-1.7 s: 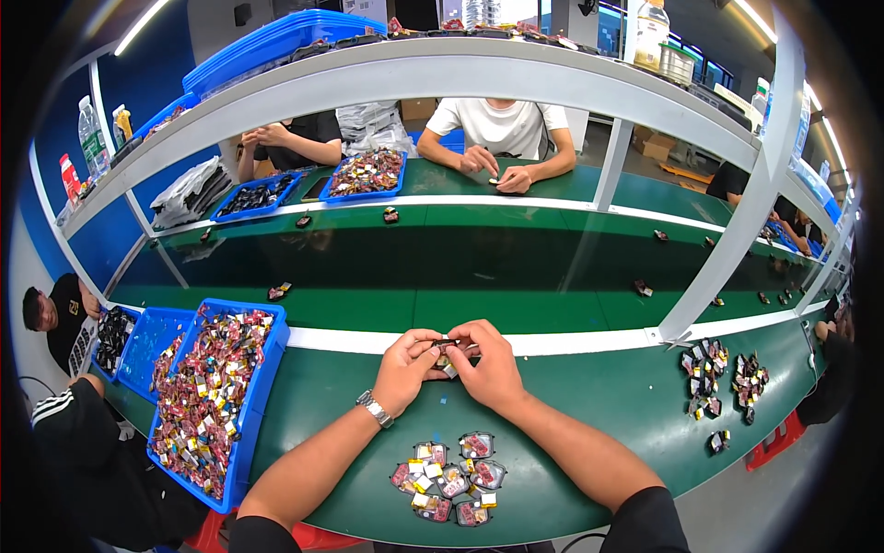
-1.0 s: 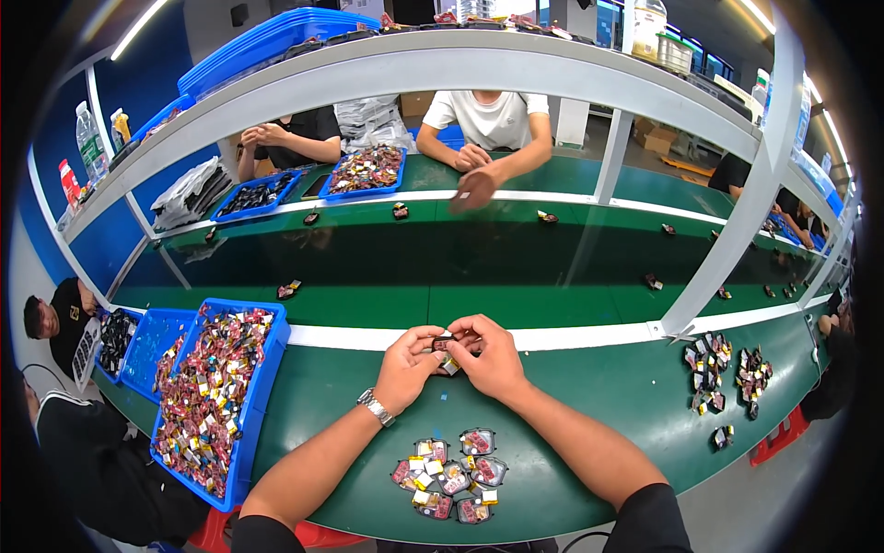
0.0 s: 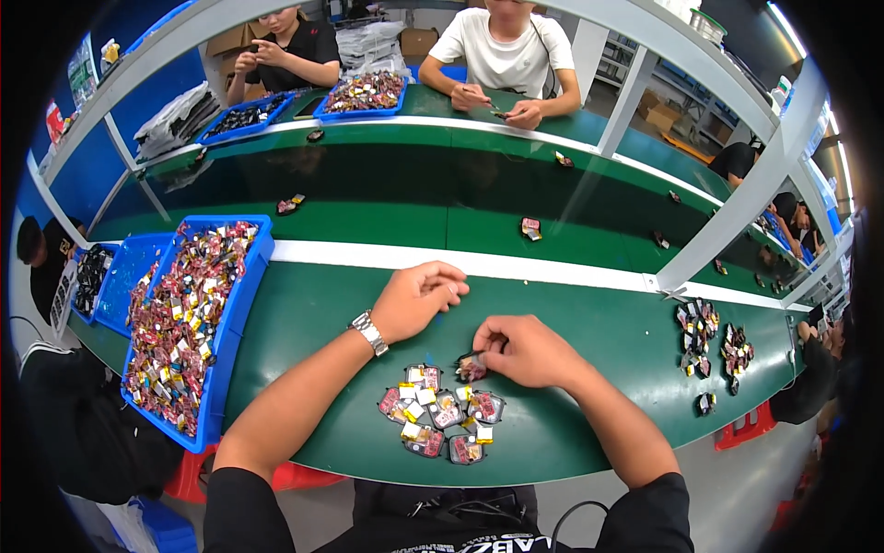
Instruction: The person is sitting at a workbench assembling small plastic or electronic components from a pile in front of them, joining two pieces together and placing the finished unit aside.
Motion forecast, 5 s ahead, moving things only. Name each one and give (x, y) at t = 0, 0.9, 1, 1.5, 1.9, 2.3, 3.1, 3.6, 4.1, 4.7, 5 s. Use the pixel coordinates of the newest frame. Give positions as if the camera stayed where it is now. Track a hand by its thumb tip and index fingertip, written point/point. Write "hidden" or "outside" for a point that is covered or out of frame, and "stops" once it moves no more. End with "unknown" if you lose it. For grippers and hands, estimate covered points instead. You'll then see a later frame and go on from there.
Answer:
black plastic shell with red circuit board and battery: (471, 368) (457, 292) (456, 290) (462, 289) stops
right hand: (487, 358)/(486, 349) (469, 308)/(465, 294) (464, 312)/(459, 300) (466, 298)/(464, 291) (465, 307)/(463, 302) (462, 305)/(460, 295) (466, 303)/(462, 292) (460, 302)/(451, 289) (465, 300)/(460, 286) stops

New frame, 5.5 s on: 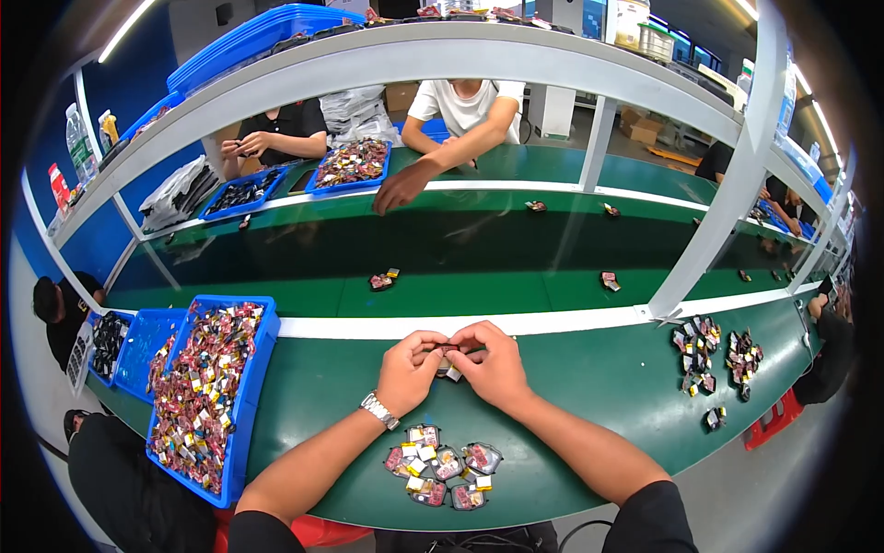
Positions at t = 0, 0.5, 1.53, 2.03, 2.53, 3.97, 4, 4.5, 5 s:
black plastic shell with red circuit board and battery: (450, 361) (488, 294) (555, 295) stops
black plastic shell with red circuit board and battery: (383, 279) (383, 279) (427, 323) (429, 325) (431, 325) (433, 328) (434, 327) (434, 322) (433, 320)
left hand: (440, 353)/(444, 342) (385, 296)/(373, 270) (422, 324)/(422, 292) (419, 316)/(430, 304) (425, 319)/(433, 308) (423, 327)/(431, 312) (423, 326)/(431, 312) (421, 323)/(428, 308) (417, 325)/(423, 307)
right hand: (451, 352)/(454, 342) (486, 288)/(490, 285) (443, 323)/(447, 320) (442, 333)/(433, 318) (446, 333)/(440, 326) (437, 337)/(434, 328) (437, 338)/(434, 329) (434, 334)/(428, 322) (433, 332)/(429, 322)

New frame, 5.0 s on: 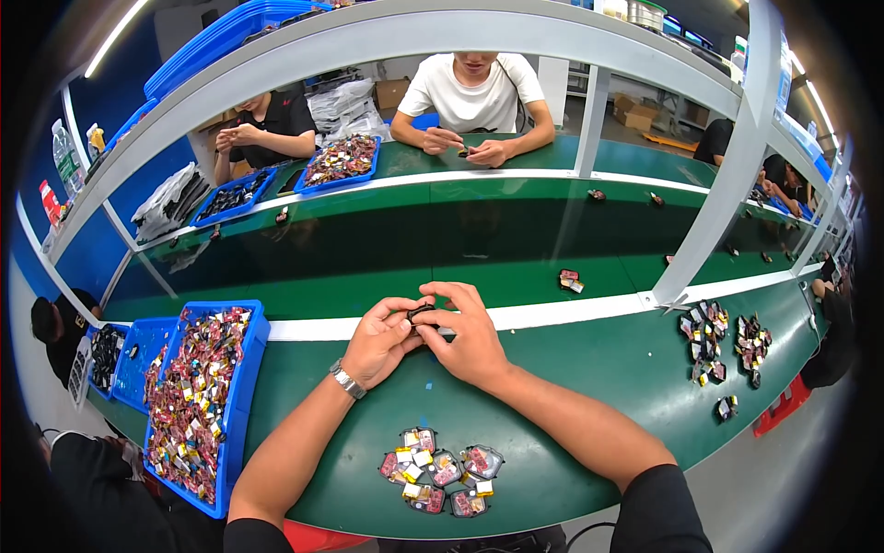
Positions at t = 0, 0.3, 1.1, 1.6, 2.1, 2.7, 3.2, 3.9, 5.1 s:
black plastic shell with red circuit board and battery: (423, 317) (416, 316) (396, 317) (402, 321) (406, 331) (489, 267) (536, 270) stops
black plastic shell with red circuit board and battery: (417, 440) (417, 440) (417, 440) (417, 440) (417, 440) (417, 440) (417, 442) (447, 347) (438, 333)
left hand: (407, 322)/(413, 304) (407, 320)/(414, 304) (409, 316)/(414, 302) (417, 318)/(419, 304) (414, 321)/(417, 311) (407, 304)/(410, 295) (412, 309)/(417, 303) (440, 335)/(451, 325) (431, 330)/(438, 315)
right hand: (425, 329)/(420, 319) (423, 330)/(415, 320) (427, 324)/(424, 313) (429, 322)/(427, 311) (428, 317)/(426, 308) (506, 257)/(505, 245) (431, 441)/(433, 424) (456, 339)/(461, 322) (452, 337)/(447, 328)

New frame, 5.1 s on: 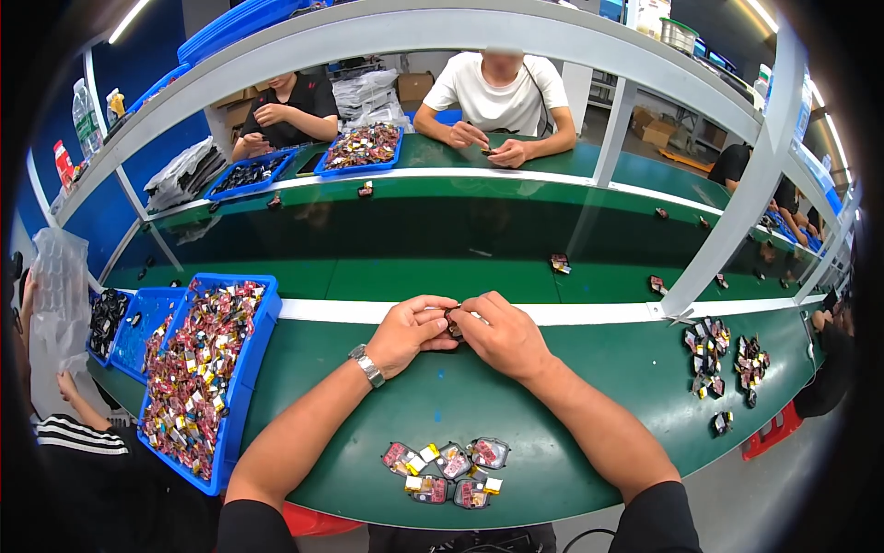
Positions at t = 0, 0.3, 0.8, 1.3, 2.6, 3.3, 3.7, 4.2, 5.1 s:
left hand: (446, 319)/(453, 305) (445, 319)/(452, 304) (445, 319)/(453, 305) (447, 322)/(454, 307) (450, 332)/(456, 309) (449, 329)/(453, 320) (450, 331)/(451, 324) (444, 328)/(453, 308) (443, 323)/(451, 309)

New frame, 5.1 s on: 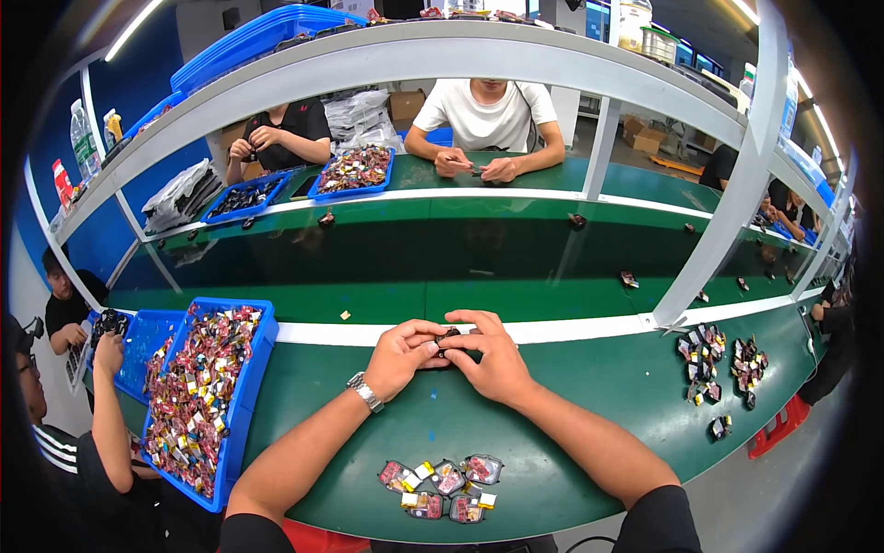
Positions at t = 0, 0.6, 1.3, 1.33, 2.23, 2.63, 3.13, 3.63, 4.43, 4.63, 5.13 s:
black plastic shell with red circuit board and battery: (447, 343) (448, 341) (450, 340) (450, 339) (438, 342) (442, 344) (442, 343) (446, 349) (528, 280) (531, 288) (531, 288)
black plastic shell with red circuit board and battery: (482, 469) (482, 469) (482, 469) (482, 469) (482, 469) (482, 469) (482, 469) (482, 469) (482, 469) (482, 469) (480, 450)
left hand: (436, 345)/(443, 330) (434, 342)/(441, 329) (433, 342)/(439, 327) (433, 342)/(439, 327) (431, 337)/(438, 324) (435, 340)/(441, 328) (436, 339)/(441, 329) (436, 342)/(440, 330) (437, 333)/(442, 319) (430, 335)/(436, 325) (454, 356)/(464, 352)
right hand: (453, 355)/(445, 345) (453, 353)/(446, 343) (455, 351)/(446, 341) (454, 351)/(445, 342) (450, 347)/(448, 335) (452, 344)/(452, 339) (449, 344)/(446, 336) (452, 337)/(451, 327) (537, 268)/(540, 262) (500, 388)/(502, 379) (495, 431)/(493, 421)

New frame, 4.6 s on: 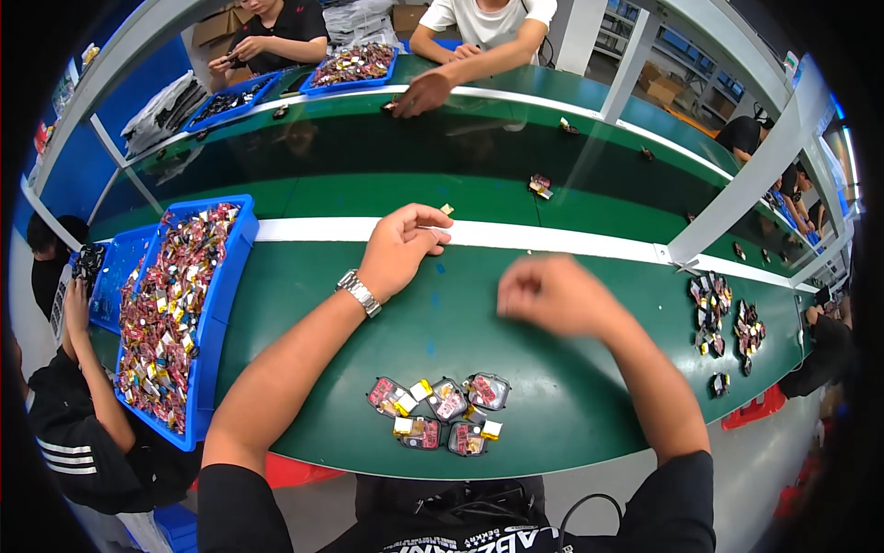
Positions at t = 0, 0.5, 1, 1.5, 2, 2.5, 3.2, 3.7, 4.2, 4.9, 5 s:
black plastic shell with red circuit board and battery: (486, 391) (488, 369) (458, 254) (460, 250) (460, 251) (459, 255) (459, 251) stops
left hand: (435, 232)/(444, 221) (463, 257)/(474, 254) (447, 243)/(463, 227) (447, 246)/(457, 233) (447, 252)/(457, 232) (446, 248)/(454, 239) (447, 252)/(455, 240) (442, 253)/(455, 239) (443, 250)/(454, 238) stops
right hand: (512, 298)/(514, 290) (504, 348)/(502, 336) (474, 263)/(467, 247) (469, 264)/(467, 256) (466, 256)/(465, 250) (468, 256)/(464, 251) (463, 265)/(461, 258) (464, 267)/(459, 259) (464, 264)/(456, 251) stops

